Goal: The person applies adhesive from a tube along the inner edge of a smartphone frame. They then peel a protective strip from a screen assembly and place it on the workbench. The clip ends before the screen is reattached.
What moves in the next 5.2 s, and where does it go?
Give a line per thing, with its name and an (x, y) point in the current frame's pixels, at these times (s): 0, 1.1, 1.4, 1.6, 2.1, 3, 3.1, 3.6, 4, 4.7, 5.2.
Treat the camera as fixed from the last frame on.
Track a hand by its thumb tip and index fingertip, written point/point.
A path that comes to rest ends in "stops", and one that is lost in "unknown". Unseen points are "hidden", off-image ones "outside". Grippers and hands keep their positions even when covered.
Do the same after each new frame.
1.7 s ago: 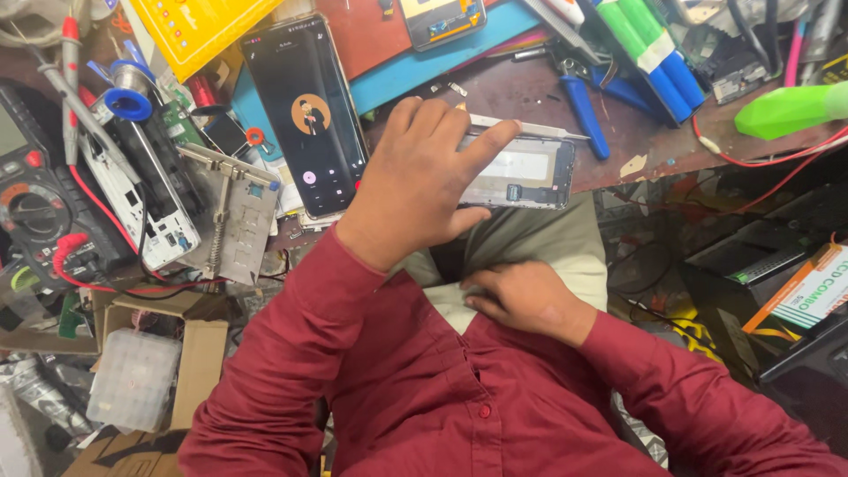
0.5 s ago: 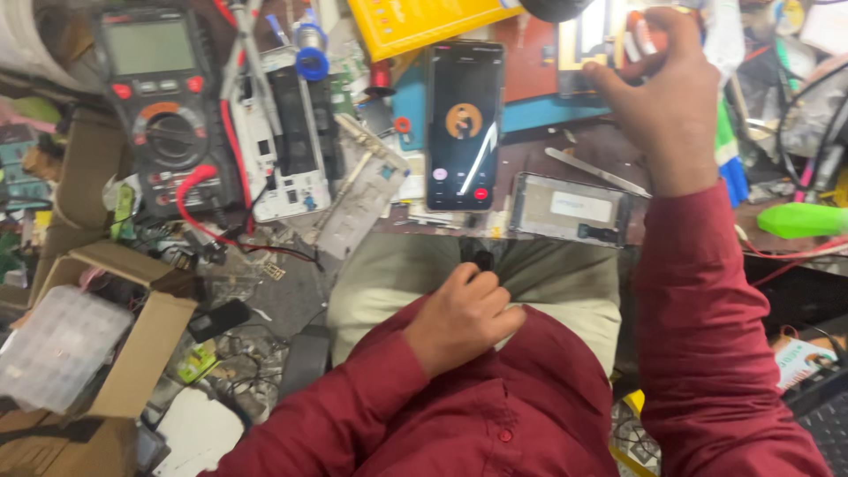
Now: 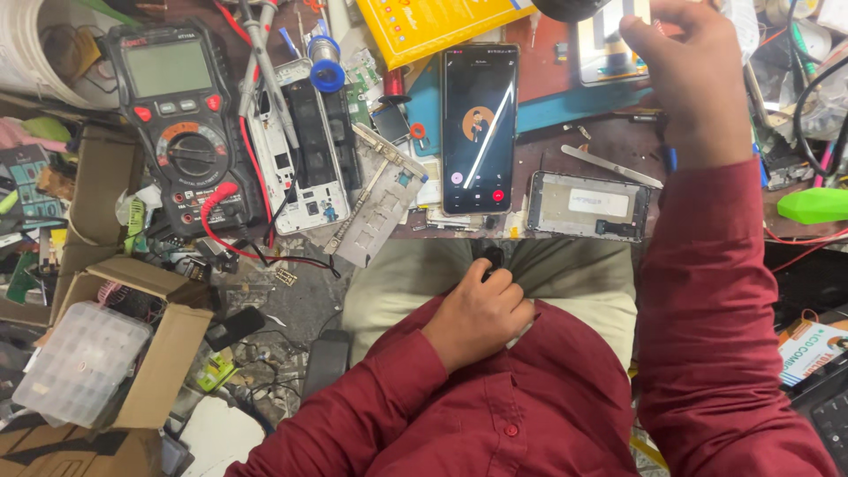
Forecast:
gold-backed phone screen assembly: (613, 42) (572, 279) (594, 307) (608, 329) (563, 278) (571, 250) (573, 251) (588, 247) (589, 246) (593, 242) (599, 249)
clear plastic screen sleeve: hidden (628, 260) (633, 279) (664, 268) hidden hidden hidden hidden hidden hidden hidden
left hand: (521, 313)/(514, 314) (559, 315)/(554, 304) (558, 333)/(553, 327) (566, 347)/(560, 344) (537, 310)/(536, 307) (539, 324)/(543, 288) (543, 328)/(545, 285) (549, 312)/(549, 287) (542, 313)/(539, 300) (538, 316)/(532, 308) (534, 305)/(518, 300)
right hand: (630, 33)/(644, 22) (585, 315)/(578, 287) (643, 291)/(622, 297) (651, 285)/(636, 290) (682, 66)/(668, 69) (598, 279)/(575, 264) (598, 281)/(576, 271) (604, 290)/(589, 273) (604, 293)/(587, 277) (596, 294)/(585, 277) (585, 293)/(586, 284)

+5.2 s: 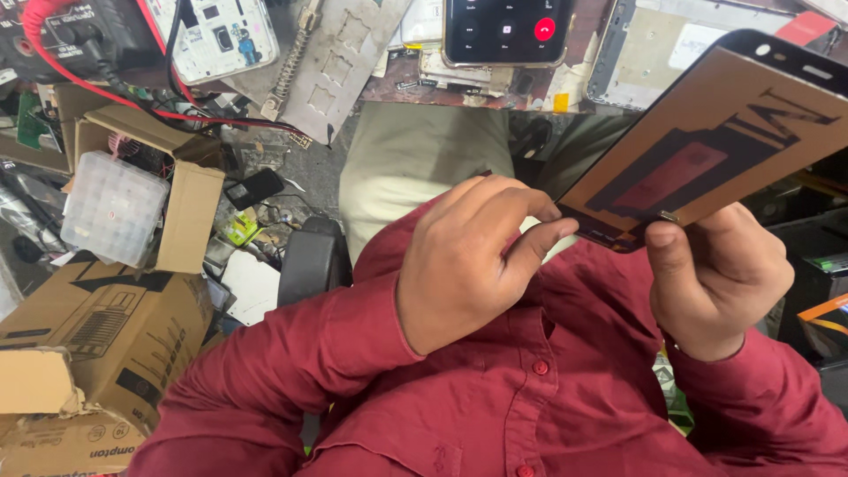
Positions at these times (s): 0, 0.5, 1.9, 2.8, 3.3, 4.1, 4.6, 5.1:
gold-backed phone screen assembly: (709, 143) (716, 153) (667, 146) (654, 139) (735, 260) (699, 201) (686, 168) (646, 134)
left hand: (569, 229)/(543, 219) (576, 251)/(552, 234) (580, 257)/(600, 223) (554, 241)/(568, 226) (577, 280)/(596, 278) (554, 262)/(577, 266) (558, 257)/(577, 250) (548, 243)/(569, 223)
right hand: (657, 214)/(663, 197) (662, 215)/(667, 201) (615, 229)/(665, 197) (596, 297)/(606, 304) (617, 264)/(640, 267) (601, 298)/(640, 310) (593, 296)/(619, 310) (598, 308)/(595, 311)

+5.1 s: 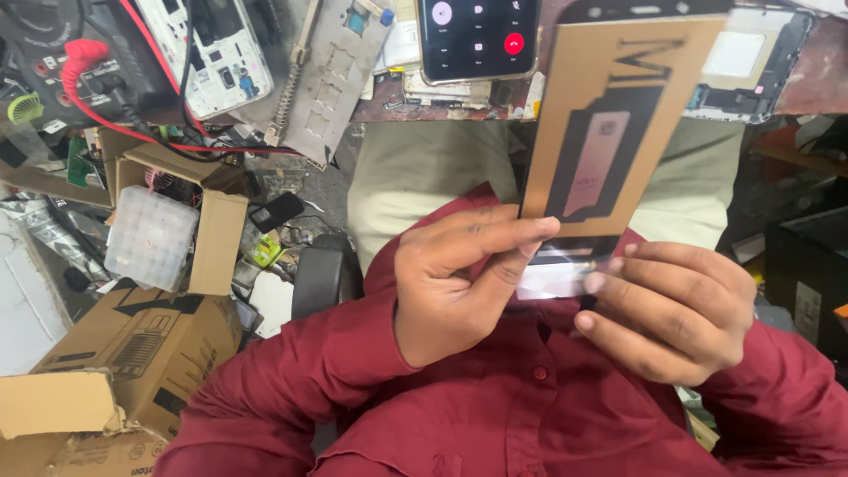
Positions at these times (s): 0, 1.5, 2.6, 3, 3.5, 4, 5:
gold-backed phone screen assembly: (612, 133) (604, 146) (575, 101) (592, 117) (629, 132) (637, 138) (643, 141)
clear protective strip: (554, 280) (561, 295) outside stops
left hand: (528, 242)/(543, 222) (531, 248)/(546, 249) (508, 215)/(522, 212) (527, 226)/(524, 186) (545, 231)/(541, 168) (548, 227)/(550, 168) (556, 231)/(560, 178)
right hand: (587, 305)/(580, 306) (563, 299)/(589, 352) (752, 150)/(789, 136) (598, 248)/(655, 230) (580, 250)/(602, 241) (575, 249)/(597, 239) (580, 242)/(603, 235)

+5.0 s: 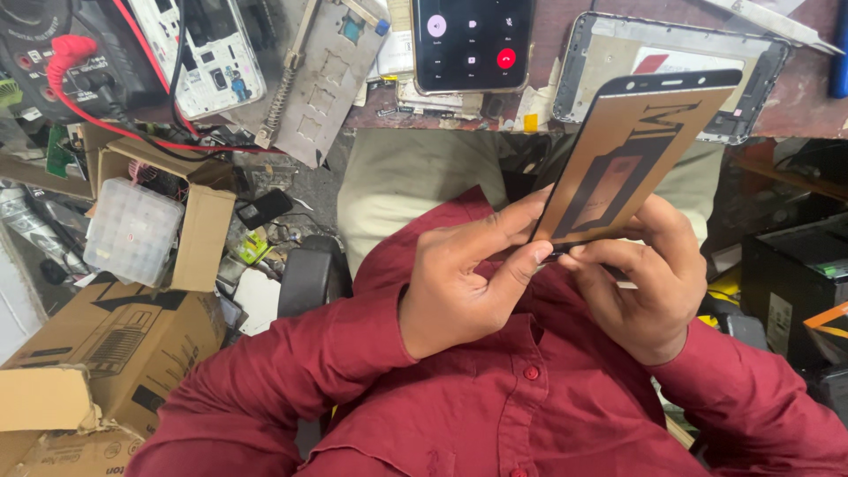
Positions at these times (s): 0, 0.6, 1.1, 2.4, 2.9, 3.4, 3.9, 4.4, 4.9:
gold-backed phone screen assembly: (628, 159) (621, 167) (614, 169) outside outside outside outside outside outside
grey smartphone frame with white label: (669, 64) (669, 64) (669, 64) (669, 64) (669, 64) (669, 64) (669, 64) (652, 78) (655, 77)
left hand: (542, 243)/(547, 192) (538, 246)/(541, 176) (544, 245)/(545, 181) outside outside (743, 89)/(730, 56) (640, 160)/(632, 172) (669, 119)/(662, 148) (653, 134)/(653, 158)
right hand: (565, 253)/(587, 247) (600, 249)/(702, 167) (559, 256)/(688, 135) outside outside outside outside outside outside

